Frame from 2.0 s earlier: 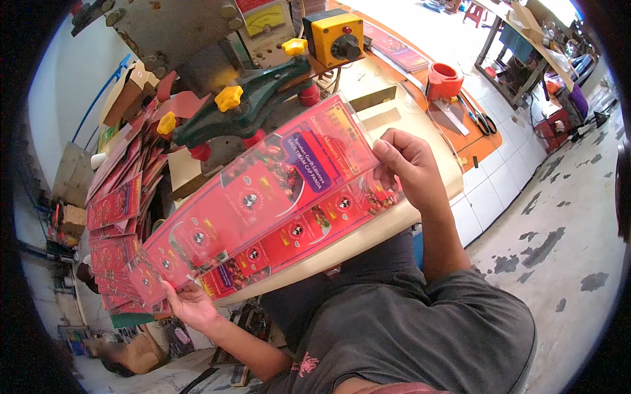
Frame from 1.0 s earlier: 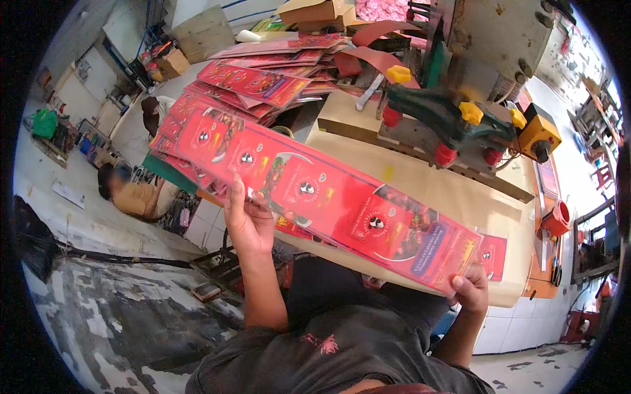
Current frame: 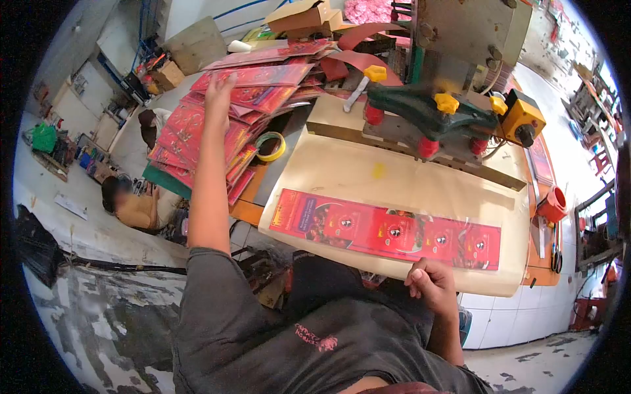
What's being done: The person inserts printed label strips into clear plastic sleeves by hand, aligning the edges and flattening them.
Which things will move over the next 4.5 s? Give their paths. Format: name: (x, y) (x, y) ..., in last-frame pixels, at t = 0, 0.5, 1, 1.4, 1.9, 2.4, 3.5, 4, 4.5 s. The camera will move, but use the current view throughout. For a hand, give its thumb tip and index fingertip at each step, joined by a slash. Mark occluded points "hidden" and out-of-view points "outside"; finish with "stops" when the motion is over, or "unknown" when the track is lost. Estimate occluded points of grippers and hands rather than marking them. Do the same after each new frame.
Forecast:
red label strip in clear sleeve: (251, 77) (265, 78) stops
red label strip in clear sleeve: (389, 232) (389, 232) (404, 235) (411, 224) (409, 215) (418, 210) (417, 205) stops
left hand: (231, 75)/(219, 74) (273, 177)/(273, 170) (287, 200)/(277, 194) (275, 189)/(275, 176) (298, 195)/(293, 173) (286, 184)/(282, 169) (285, 188)/(285, 175) (282, 186)/(282, 175) (280, 185)/(281, 175)
right hand: (414, 270)/(410, 283) (511, 241)/(506, 248) (504, 240)/(505, 244) (515, 239)/(512, 237) (513, 228)/(513, 224) (508, 243)/(521, 225) (511, 237)/(509, 230) (510, 237)/(511, 230) (510, 234)/(505, 239)

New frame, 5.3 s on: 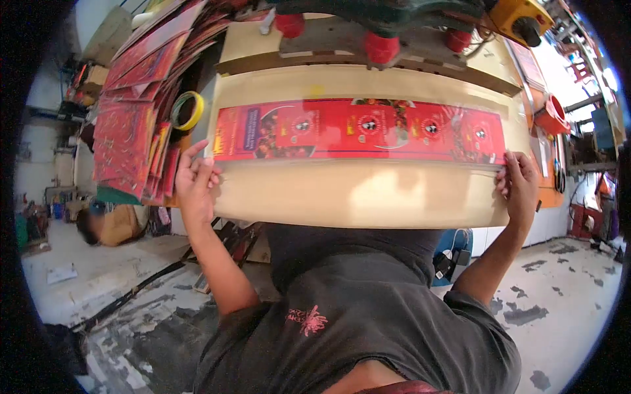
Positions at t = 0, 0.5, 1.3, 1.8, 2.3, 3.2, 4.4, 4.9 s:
red label strip in clear sleeve: (365, 128) (367, 134) (384, 134) (391, 129) (391, 118) (386, 99) (363, 96) (379, 99)
left hand: (207, 157)/(202, 144) (212, 149)/(217, 150) (210, 145)/(208, 141) (224, 132)/(227, 118) (224, 123)/(224, 110) (229, 104)/(228, 97) stops
right hand: (510, 152)/(504, 161) (513, 152)/(507, 158) (514, 155)/(507, 157) (507, 148)/(508, 134) (507, 139)/(506, 129) (503, 120)/(501, 113) stops

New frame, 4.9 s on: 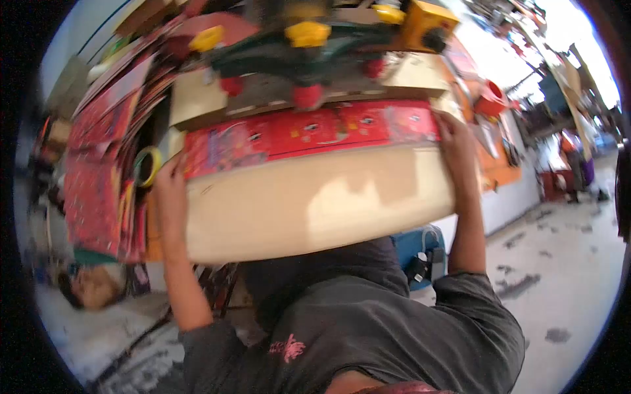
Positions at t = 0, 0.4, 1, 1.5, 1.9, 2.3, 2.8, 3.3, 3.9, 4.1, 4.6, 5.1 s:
left hand: (183, 159)/(182, 152) (185, 157)/(182, 150) (185, 156)/(183, 149) (183, 157)/(181, 150) (180, 172)/(179, 164) (180, 177)/(180, 168) (183, 174)/(182, 164) (183, 173)/(181, 164) (183, 173)/(179, 163) (183, 174)/(180, 163) (183, 174)/(181, 163) (182, 166)/(181, 159)
right hand: (440, 118)/(438, 112) (439, 117)/(437, 113) (439, 118)/(437, 113) (441, 118)/(439, 114) (446, 132)/(443, 124) (445, 132)/(442, 126) (448, 133)/(445, 126) (448, 132)/(445, 125) (448, 132)/(445, 124) (448, 133)/(446, 124) (448, 133)/(445, 125) (450, 126)/(445, 118)

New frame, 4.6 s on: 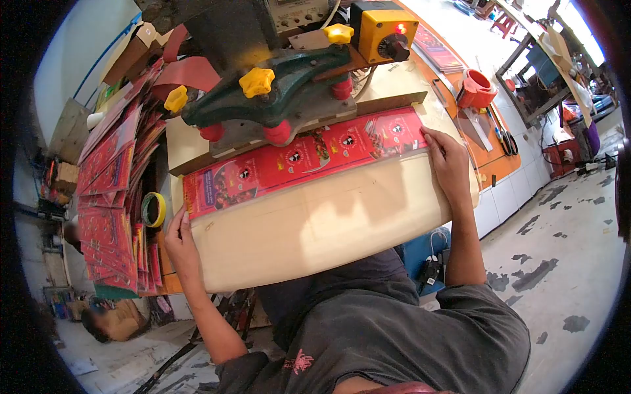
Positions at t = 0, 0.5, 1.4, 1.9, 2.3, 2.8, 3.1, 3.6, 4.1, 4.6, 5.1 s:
red label strip in clear sleeve: (302, 156) (302, 157) (299, 157) (299, 158) (300, 167) (299, 219) (293, 229) (308, 235) (327, 228) (289, 225) (309, 228)
left hand: (185, 216)/(182, 205) (182, 209)/(182, 202) (183, 194)/(181, 183) (178, 194)/(178, 184) (178, 204)/(176, 193) (180, 265)/(167, 250) (183, 245)/(171, 228) (390, 158)/(386, 143) (397, 153)/(394, 145) (389, 145)/(387, 141) (374, 137)/(369, 129)
right hand: (430, 138)/(427, 130) (431, 131)/(425, 122) (419, 123)/(417, 113) (426, 123)/(423, 114) (427, 129)/(425, 116) (422, 163)/(419, 146) (410, 187)/(399, 180) (401, 193)/(394, 176) (399, 192)/(392, 177) (399, 190)/(392, 177) (404, 192)/(394, 181)

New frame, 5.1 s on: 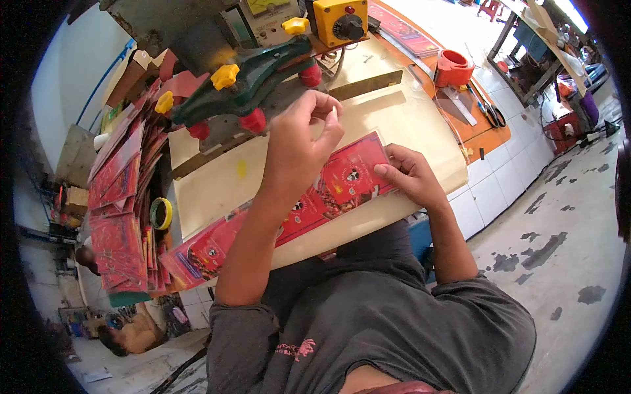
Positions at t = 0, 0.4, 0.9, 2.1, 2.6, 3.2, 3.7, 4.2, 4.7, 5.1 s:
red label strip in clear sleeve: (294, 211) (323, 207) (422, 217) (353, 202) (134, 225) (220, 211) (260, 197) (284, 205) (288, 201) (291, 196)
thin clear plastic offcut: (347, 125) (255, 200) (165, 335) hidden hidden hidden hidden hidden hidden hidden
left hand: (335, 117)/(329, 111) (176, 208)/(173, 194) (123, 346)/(120, 345) (312, 246)/(308, 231) (166, 266)/(158, 256) (196, 238)/(189, 230) (151, 244)/(150, 235) (168, 222)/(175, 210) (169, 221)/(176, 213) (171, 217)/(179, 212)
right hand: (379, 169)/(371, 161) (441, 131)/(428, 130) (518, 109)/(508, 103) (442, 84)/(418, 83) (388, 185)/(365, 170) (365, 155)/(344, 151) (427, 128)/(412, 120) (422, 117)/(409, 116) (415, 117)/(403, 119) (412, 116)/(402, 118)

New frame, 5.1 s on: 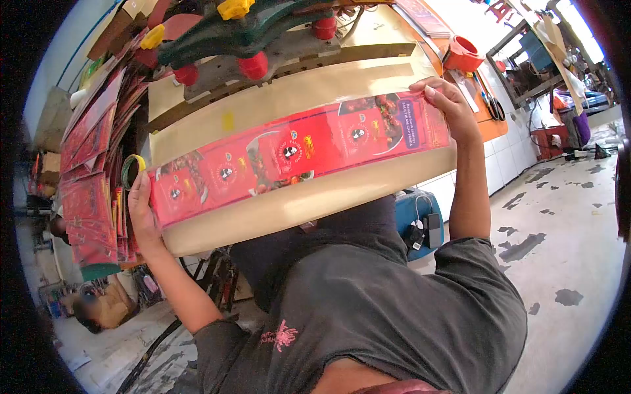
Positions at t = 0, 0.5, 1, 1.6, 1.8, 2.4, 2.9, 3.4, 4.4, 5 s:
red label strip in clear sleeve: (286, 155) (276, 143) (272, 143) (278, 152) (282, 161) (290, 163) (282, 141) (280, 139) (276, 107) (267, 112)
left hand: (145, 176)/(153, 170) (133, 178)/(135, 174) (132, 177)/(134, 175) (143, 180)/(146, 172) (143, 181)/(149, 172) (142, 183)/(151, 180) (133, 183)/(136, 175) (150, 175)/(149, 163) (170, 145)/(165, 136) (166, 145)/(160, 153)
right hand: (426, 89)/(414, 90) (426, 86)/(421, 87) (430, 78)/(425, 84) (428, 91)/(416, 88) (436, 93)/(418, 85) (431, 97)/(412, 93) (431, 87)/(418, 90) (428, 88)/(423, 85) (400, 76)/(402, 74) (397, 75)/(398, 70)

